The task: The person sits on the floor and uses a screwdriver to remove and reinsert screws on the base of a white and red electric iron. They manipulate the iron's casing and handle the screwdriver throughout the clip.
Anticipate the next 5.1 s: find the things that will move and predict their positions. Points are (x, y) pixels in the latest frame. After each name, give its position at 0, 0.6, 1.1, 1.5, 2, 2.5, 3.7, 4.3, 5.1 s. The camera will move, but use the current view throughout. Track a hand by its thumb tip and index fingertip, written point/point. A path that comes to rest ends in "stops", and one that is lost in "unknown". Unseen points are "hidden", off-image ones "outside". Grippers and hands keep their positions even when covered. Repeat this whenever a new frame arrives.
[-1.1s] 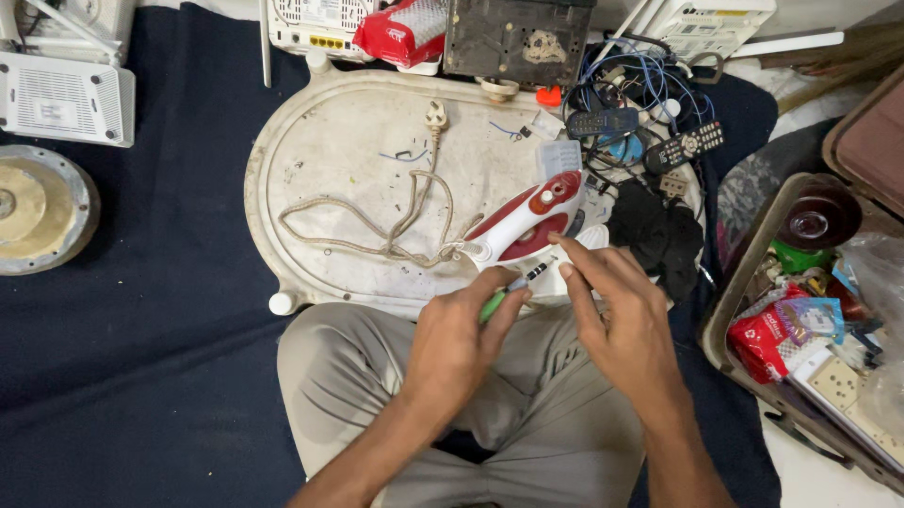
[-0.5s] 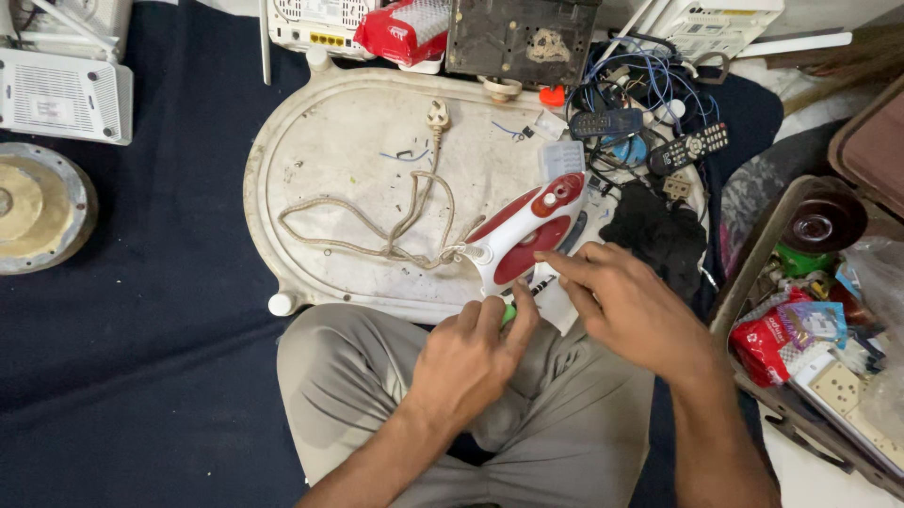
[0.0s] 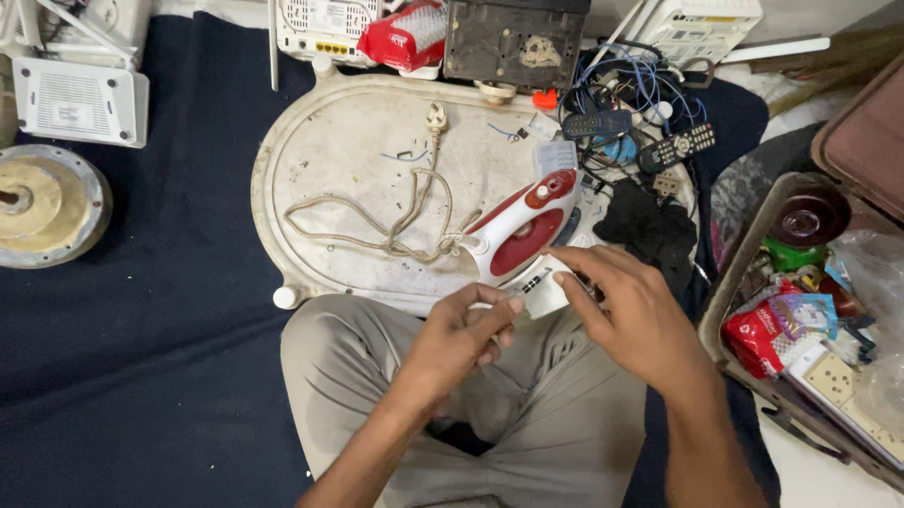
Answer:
green-handled screwdriver: (514, 295) (520, 292) (525, 280) (527, 282) (524, 296) (528, 281) (536, 281) (536, 269) (535, 295)
white plastic iron cover: (549, 286) (577, 249) (560, 260) (555, 282) (557, 244) (570, 235) (572, 239) (559, 239) (563, 297)
left hand: (518, 303)/(516, 308) (520, 301)/(536, 320) (524, 304)/(512, 270) (493, 316)/(509, 266) (521, 282)/(556, 306) (540, 289)/(529, 269) (534, 284)/(549, 287) (511, 314)/(525, 249) (504, 335)/(524, 277)
right hand: (560, 280)/(553, 250) (567, 280)/(560, 249) (565, 266)/(565, 242) (564, 276)/(563, 248) (571, 264)/(572, 238) (582, 259)/(577, 230) (579, 265)/(574, 235) (574, 258)/(568, 230) (568, 290)/(554, 256)

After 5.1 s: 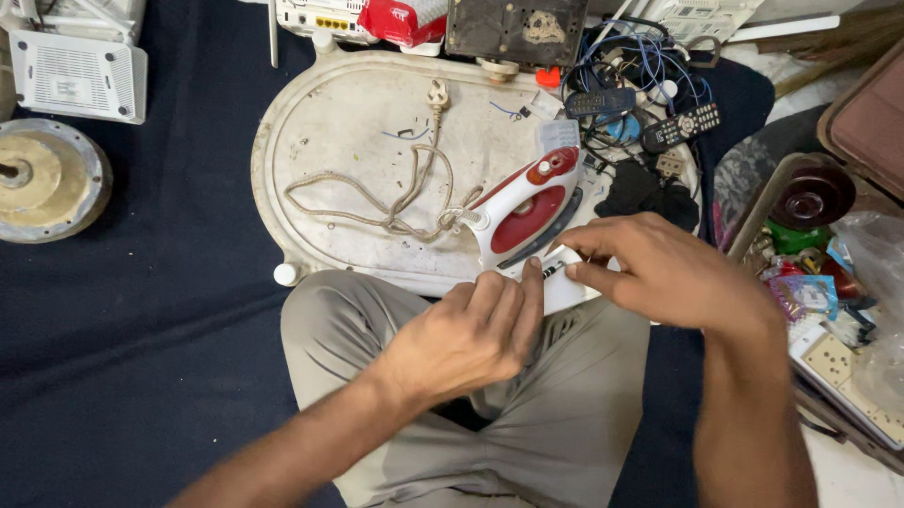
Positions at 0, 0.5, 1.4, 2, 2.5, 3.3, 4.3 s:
green-handled screwdriver: (534, 277) (505, 255) (527, 285) (526, 272) (530, 275) (525, 266) (502, 268)
white plastic iron cover: (562, 279) (539, 258) (548, 235) (546, 234) (563, 237) (567, 273) (571, 277)
left hand: (501, 317)/(522, 259) (511, 268)/(500, 242) (530, 293)/(532, 273) (523, 278)/(533, 273) (526, 283)/(538, 276) (506, 297)/(520, 247) (541, 276)/(532, 274)
right hand: (568, 272)/(553, 239) (553, 246)/(555, 209) (570, 265)/(587, 231) (564, 260)/(576, 228) (575, 256)/(581, 226) (575, 252)/(548, 225) (542, 243)/(522, 197)

